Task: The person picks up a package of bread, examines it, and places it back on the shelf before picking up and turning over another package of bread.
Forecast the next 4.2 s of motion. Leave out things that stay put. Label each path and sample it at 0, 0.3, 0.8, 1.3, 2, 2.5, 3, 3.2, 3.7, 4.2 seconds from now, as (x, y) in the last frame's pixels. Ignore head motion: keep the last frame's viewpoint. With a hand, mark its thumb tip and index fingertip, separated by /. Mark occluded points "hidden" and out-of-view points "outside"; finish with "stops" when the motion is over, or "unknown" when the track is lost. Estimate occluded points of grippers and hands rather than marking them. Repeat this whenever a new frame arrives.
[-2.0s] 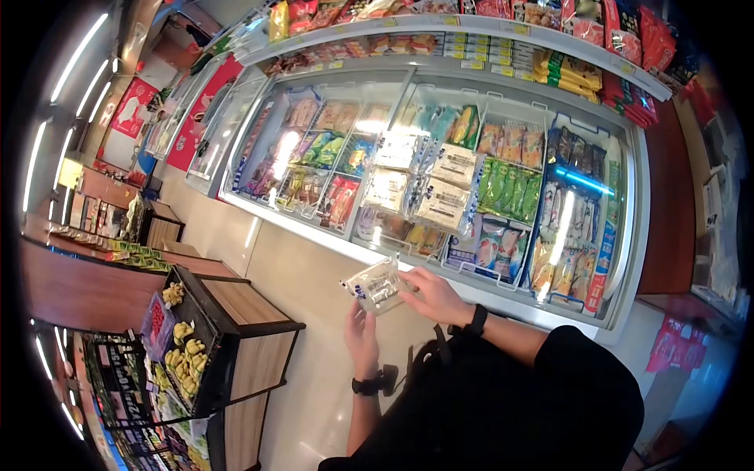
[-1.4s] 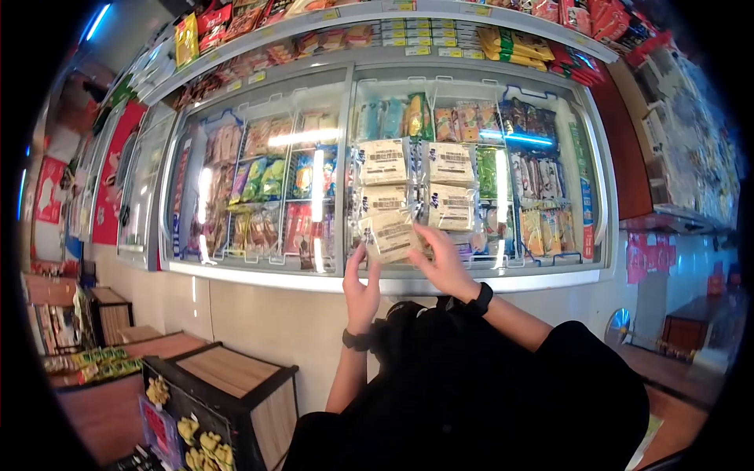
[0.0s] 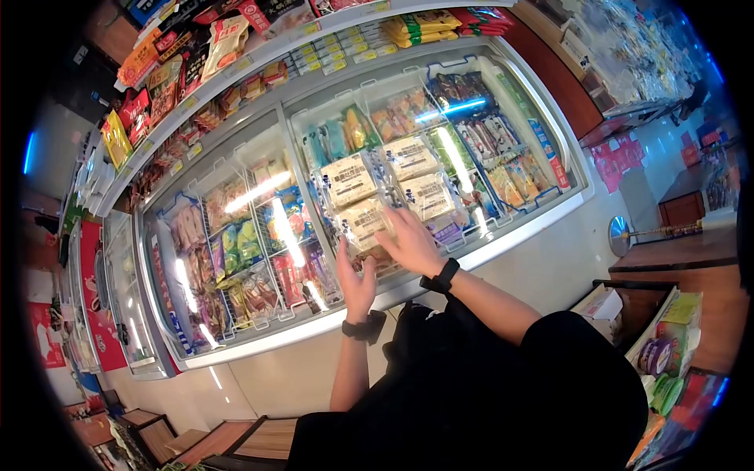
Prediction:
left hand: (371, 258)/(343, 237) (370, 257)/(341, 242) (402, 265)/(377, 252) (412, 242)/(384, 230) (377, 252)/(350, 238) (367, 252)/(343, 236) (491, 245)/(489, 241) (566, 254)/(564, 249) (640, 279)/(638, 277) (663, 245)/(660, 246)
right hand: (380, 237)/(389, 207) (397, 242)/(404, 210) (522, 269)/(522, 253) (554, 273)/(552, 262) (400, 247)/(402, 219) (407, 236)/(409, 213) (537, 247)/(532, 238) (593, 268)/(589, 260) (646, 284)/(642, 280) (669, 252)/(665, 250)

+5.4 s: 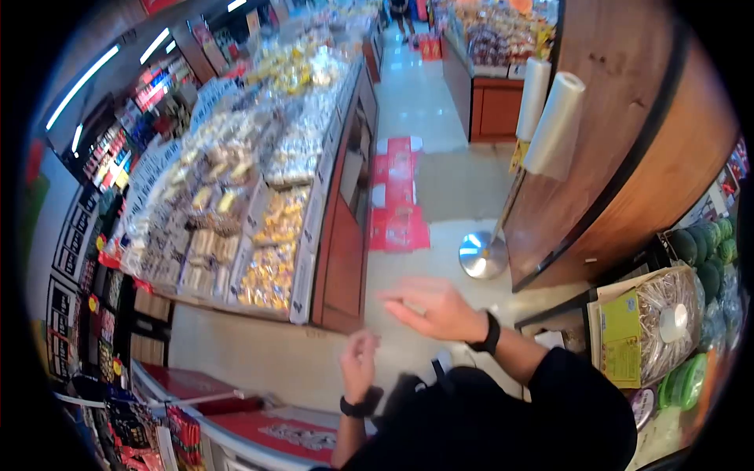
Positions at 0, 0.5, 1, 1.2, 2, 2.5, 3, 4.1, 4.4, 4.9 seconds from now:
left hand: (369, 339)/(372, 334) (355, 243)/(358, 239) (329, 202)/(334, 203) (335, 182)/(339, 183) (369, 128)/(371, 130) (373, 102)/(375, 104) (370, 98)/(372, 100) (292, 182)/(294, 186) (257, 226)/(263, 228) (273, 193)/(277, 195)
right hand: (391, 308)/(383, 295) (325, 186)/(312, 162) (346, 194)/(349, 194) (346, 179)/(347, 179) (395, 127)/(395, 129) (379, 103)/(379, 106) (371, 97)/(373, 99) (314, 143)/(315, 151) (297, 166)/(303, 172) (284, 165)/(292, 175)

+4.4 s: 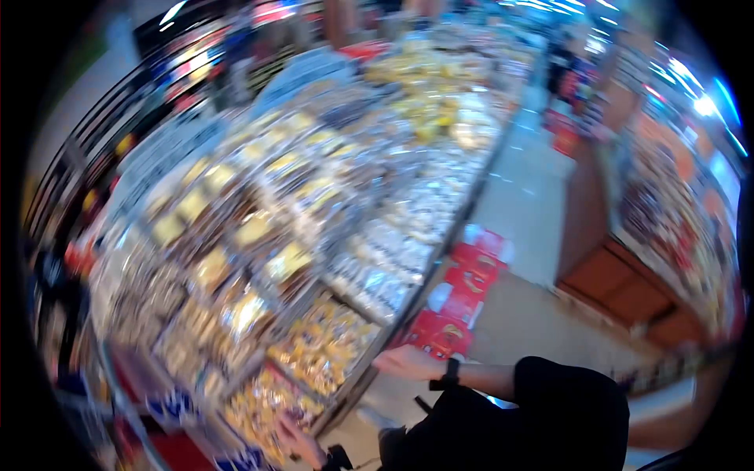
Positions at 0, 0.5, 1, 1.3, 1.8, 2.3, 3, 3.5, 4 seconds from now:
clear bread packet with blue-and-white edges: (223, 347) (223, 347) (223, 347) (223, 347) (209, 344) (207, 343) (228, 369) (351, 393) (485, 403)
left hand: (281, 416)/(288, 411) (322, 389)/(326, 388) (334, 358)/(340, 356) (260, 361)/(268, 360) (205, 356)/(203, 352) (205, 349)/(203, 347) (224, 385)/(221, 384) (329, 403)/(323, 395) (460, 413)/(460, 402)
right hand: (380, 364)/(383, 365) (362, 390)/(366, 393) (371, 368)/(372, 367) (305, 367)/(307, 365) (208, 351)/(216, 330) (204, 343)/(215, 320) (249, 392)/(249, 360) (376, 410)/(388, 383) (512, 414)/(506, 410)

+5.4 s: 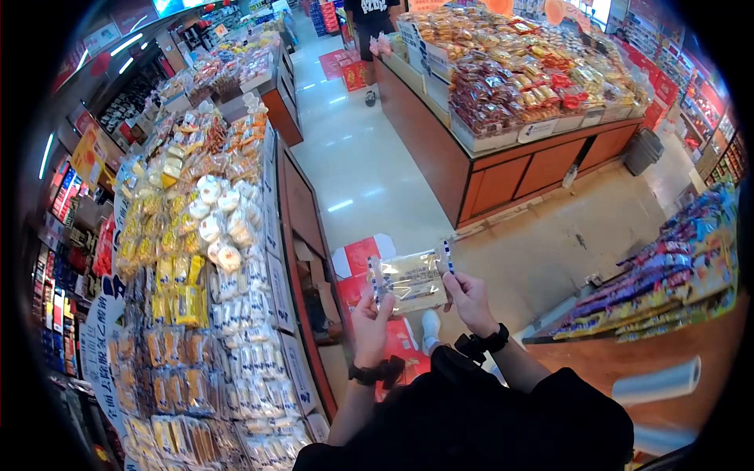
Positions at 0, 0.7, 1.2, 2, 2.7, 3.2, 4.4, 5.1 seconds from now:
clear bread packet with blue-and-white edges: (411, 280) (354, 139) (334, 96) (320, 57) (310, 47) (309, 41) (307, 40) (295, 47)
left hand: (389, 298)/(388, 289) (339, 150)/(340, 150) (323, 103)/(323, 102) (313, 62)/(311, 63) (302, 50)/(303, 51) (302, 44)/(303, 45) (300, 44)/(301, 45) (294, 49)/(293, 52)
right hand: (445, 276)/(436, 285) (374, 131)/(372, 141) (351, 87)/(349, 93) (331, 50)/(330, 54) (317, 41)/(318, 43) (316, 35)/(315, 38) (312, 35)/(313, 39) (294, 43)/(293, 47)

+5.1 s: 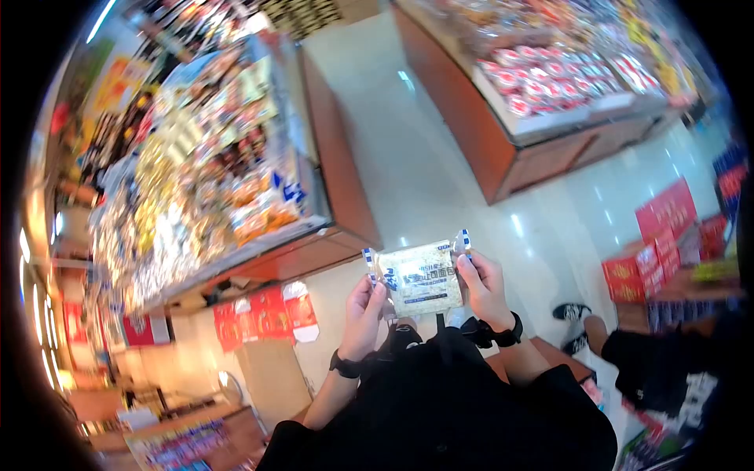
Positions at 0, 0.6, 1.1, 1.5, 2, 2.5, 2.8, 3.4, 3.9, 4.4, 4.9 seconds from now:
clear bread packet with blue-and-white edges: (419, 278) (298, 357) (243, 374) (223, 367) (204, 344) (200, 323) (190, 323) (166, 353) (159, 346) (146, 365) (140, 374)
left hand: (379, 284)/(387, 276) (283, 361)/(286, 344) (244, 378)/(246, 367) (227, 380)/(224, 370) (205, 358)/(207, 353) (198, 333)/(200, 332) (186, 328)/(188, 325) (167, 364)/(166, 358) (162, 357)/(161, 353) (149, 374)/(150, 374) (143, 381)/(144, 381)
right hand: (459, 260)/(446, 260) (324, 346)/(320, 334) (236, 384)/(240, 364) (223, 365)/(228, 358) (200, 338)/(207, 336) (199, 319)/(205, 316) (198, 324)/(199, 314) (165, 355)/(169, 347) (155, 346)/(159, 341) (141, 359)/(145, 357) (137, 369)/(138, 366)

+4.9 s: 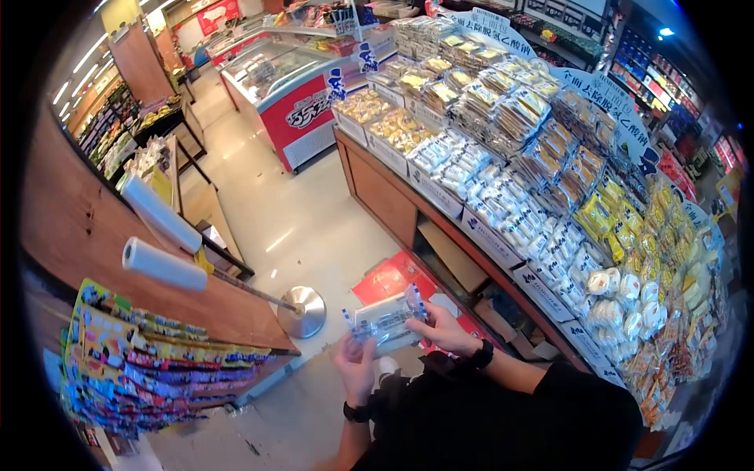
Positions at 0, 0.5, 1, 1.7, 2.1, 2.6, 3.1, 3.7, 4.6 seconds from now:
clear bread packet with blue-and-white edges: (386, 324) (355, 244) (273, 177) (251, 118) (240, 113) (216, 107) (211, 95) (225, 79) (250, 61)
left hand: (370, 341)/(357, 327) (337, 262)/(336, 255) (265, 190)/(263, 190) (240, 124)/(244, 126) (232, 120)/(234, 122) (209, 112)/(210, 113) (205, 101)/(207, 102) (218, 82)/(219, 83) (244, 62)/(248, 60)
right hand: (409, 323)/(402, 308) (369, 243)/(368, 240) (285, 165)/(283, 169) (257, 111)/(257, 115) (248, 102)/(247, 107) (222, 99)/(222, 104) (216, 88)/(217, 92) (230, 75)/(232, 77) (248, 63)/(252, 64)

